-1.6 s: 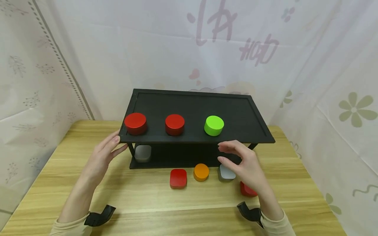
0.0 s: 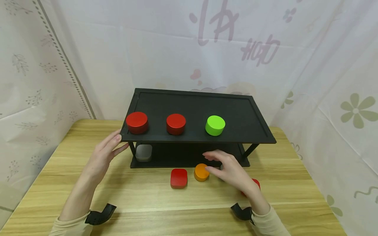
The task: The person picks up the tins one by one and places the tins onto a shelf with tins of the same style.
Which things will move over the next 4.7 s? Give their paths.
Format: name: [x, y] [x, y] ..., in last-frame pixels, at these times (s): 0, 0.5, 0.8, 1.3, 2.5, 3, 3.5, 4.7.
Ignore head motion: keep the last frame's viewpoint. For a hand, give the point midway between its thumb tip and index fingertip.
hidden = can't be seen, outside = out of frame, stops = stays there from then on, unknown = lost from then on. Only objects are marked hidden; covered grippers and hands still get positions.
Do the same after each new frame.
orange round tin: [202, 172] [202, 172] [202, 172] [202, 172] [202, 172] [202, 171] [203, 170] [209, 168]
right hand: [199, 163] [197, 167] [196, 169] [195, 172] [195, 172] [195, 172] [196, 172] [202, 170]

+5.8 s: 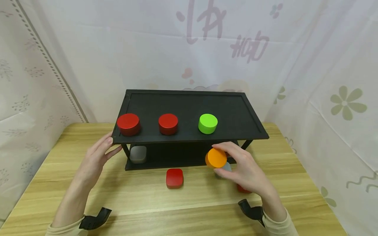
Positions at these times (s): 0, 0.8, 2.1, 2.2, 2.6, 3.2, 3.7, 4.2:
orange round tin: [216, 158] [236, 147] [248, 127] [249, 125] [248, 123] stops
right hand: [210, 161] [231, 149] [244, 126] [244, 125] [243, 123] stops

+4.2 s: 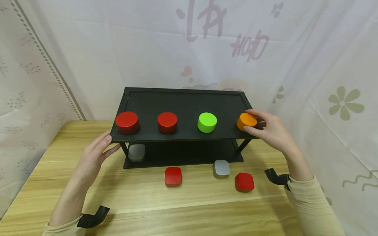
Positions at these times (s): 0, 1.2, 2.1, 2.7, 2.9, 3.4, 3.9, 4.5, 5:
right hand: [242, 120] [250, 122] [233, 142] [216, 153] [209, 157] [195, 159] [184, 162] [178, 163] [174, 165]

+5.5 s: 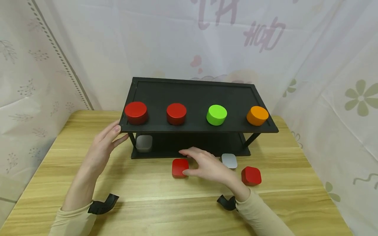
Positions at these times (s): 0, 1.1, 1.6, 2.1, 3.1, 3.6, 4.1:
red square tin: [180, 168] [180, 169] [179, 168] [180, 161] [178, 151] [177, 146] [176, 144]
right hand: [176, 164] [173, 171] [173, 170] [173, 163] [171, 151] [171, 147] [170, 144]

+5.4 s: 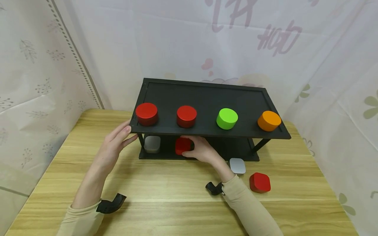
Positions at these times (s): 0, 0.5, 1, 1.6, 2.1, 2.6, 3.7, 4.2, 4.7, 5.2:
right hand: [177, 146] [177, 145] [178, 145] [177, 145] [179, 144] [186, 145] [217, 151] [224, 156] [229, 161] [231, 164]

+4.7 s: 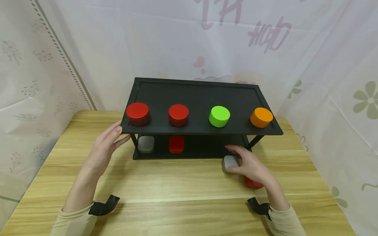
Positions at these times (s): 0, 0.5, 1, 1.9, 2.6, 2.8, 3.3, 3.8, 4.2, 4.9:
silver square tin: [230, 164] [231, 164] [231, 164] [230, 162] [227, 156] [226, 152] [221, 146] [217, 145] [215, 145] [213, 144]
right hand: [222, 159] [225, 162] [226, 165] [226, 164] [223, 157] [221, 154] [216, 147] [212, 145] [209, 145] [207, 145]

